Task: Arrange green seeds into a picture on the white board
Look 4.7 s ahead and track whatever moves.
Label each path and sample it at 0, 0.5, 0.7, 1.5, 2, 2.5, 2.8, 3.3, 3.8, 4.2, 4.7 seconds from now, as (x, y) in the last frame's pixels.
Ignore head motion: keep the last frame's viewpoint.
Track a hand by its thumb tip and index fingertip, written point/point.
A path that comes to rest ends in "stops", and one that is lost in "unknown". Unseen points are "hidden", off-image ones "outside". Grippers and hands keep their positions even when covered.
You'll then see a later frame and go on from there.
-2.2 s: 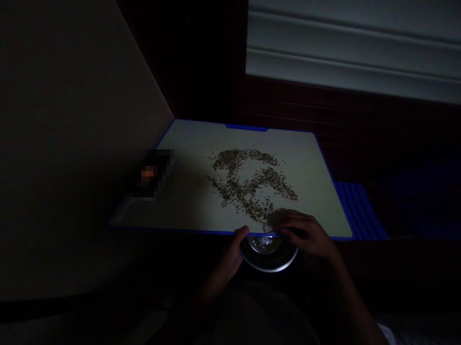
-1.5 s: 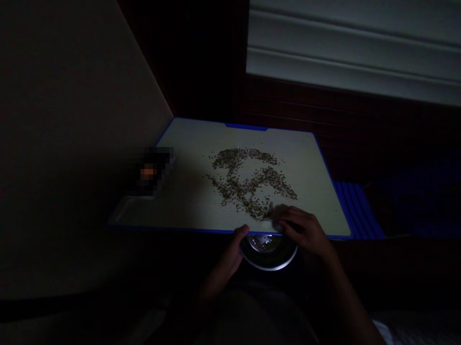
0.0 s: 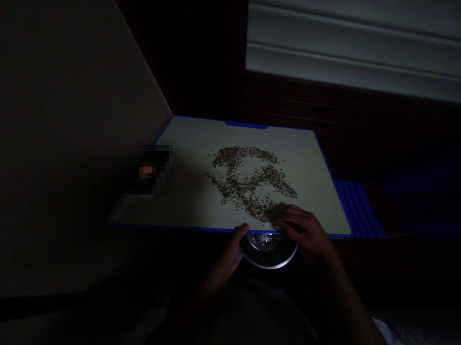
small metal spoon: (276, 219) (272, 225) (271, 226) (274, 218) (282, 192) (274, 198) (259, 221) (267, 218) (274, 202) (267, 189) (263, 210)
right hand: (279, 226)/(273, 224) (279, 230)/(272, 228) (279, 231)/(272, 229) (277, 226)/(270, 223) (287, 198)/(283, 196) (285, 207)/(279, 200) (275, 230)/(264, 223) (268, 225)/(262, 215) (284, 211)/(278, 205) (276, 197)/(270, 190) (269, 212)/(260, 211)

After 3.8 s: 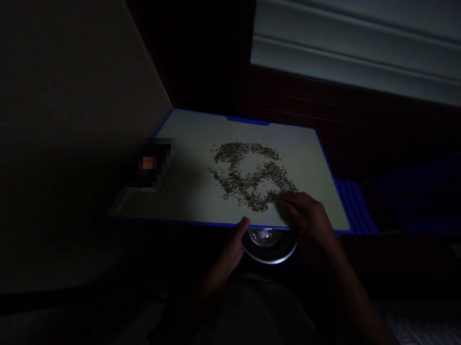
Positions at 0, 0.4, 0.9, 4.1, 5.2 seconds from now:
small metal spoon: (277, 198) (270, 185) (266, 206) (279, 188) (281, 212)
left hand: (247, 218)/(254, 215) (248, 219)/(256, 218) (249, 218)/(254, 216) (235, 222)/(237, 218) (249, 220)/(250, 219)
right hand: (287, 207)/(281, 201) (279, 193)/(273, 187) (272, 207)/(263, 207) (294, 194)/(289, 188) (288, 216)/(283, 213)

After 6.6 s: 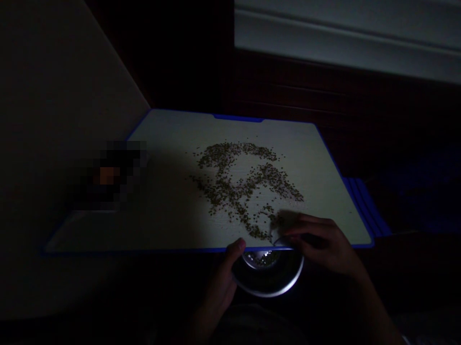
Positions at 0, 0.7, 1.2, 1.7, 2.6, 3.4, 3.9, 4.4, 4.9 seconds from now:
small metal spoon: (281, 239) (279, 230) (284, 235) (277, 243) (277, 230) (278, 238) (277, 241) (277, 232) (276, 230)

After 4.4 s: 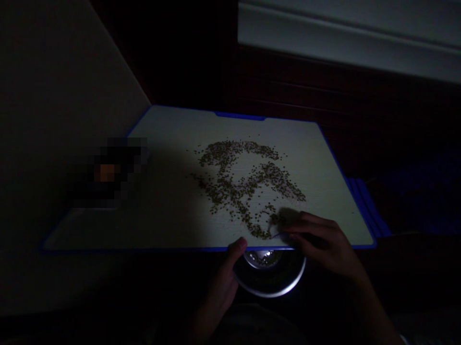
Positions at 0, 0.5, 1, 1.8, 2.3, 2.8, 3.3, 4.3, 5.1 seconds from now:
small metal spoon: (279, 231) (278, 230) (277, 236) (277, 242) (276, 238) (279, 228) (274, 225) (280, 220) (280, 227)
left hand: (244, 238)/(248, 237) (243, 239)/(248, 236) (244, 239)/(249, 241) (245, 239)/(246, 245) (246, 238)/(246, 235) (244, 234)/(246, 230) (247, 236)/(245, 228) (246, 239)/(243, 229) (245, 239)/(239, 226)
right hand: (291, 239)/(283, 234) (290, 239)/(282, 233) (290, 243)/(280, 238) (292, 247)/(280, 244) (283, 242)/(274, 235) (285, 234)/(278, 227) (289, 232)/(281, 224) (292, 232)/(286, 222) (293, 235)/(287, 227)

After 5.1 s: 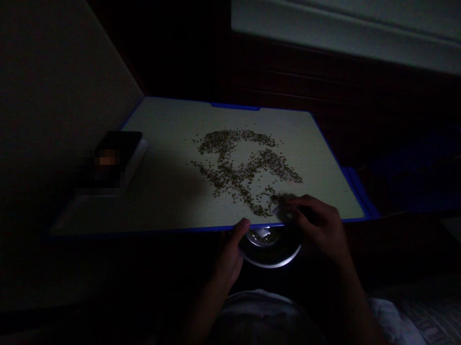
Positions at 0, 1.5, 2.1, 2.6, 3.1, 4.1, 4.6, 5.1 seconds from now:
small metal spoon: (279, 206) (278, 217) (278, 213) (279, 211) (279, 209) (278, 217) (276, 211) (277, 200)
right hand: (292, 211)/(286, 205) (292, 218)/(285, 213) (292, 224)/(284, 216) (293, 215)/(287, 210) (291, 217)/(286, 210) (291, 220)/(282, 214) (290, 219)/(283, 213) (292, 211)/(285, 202)

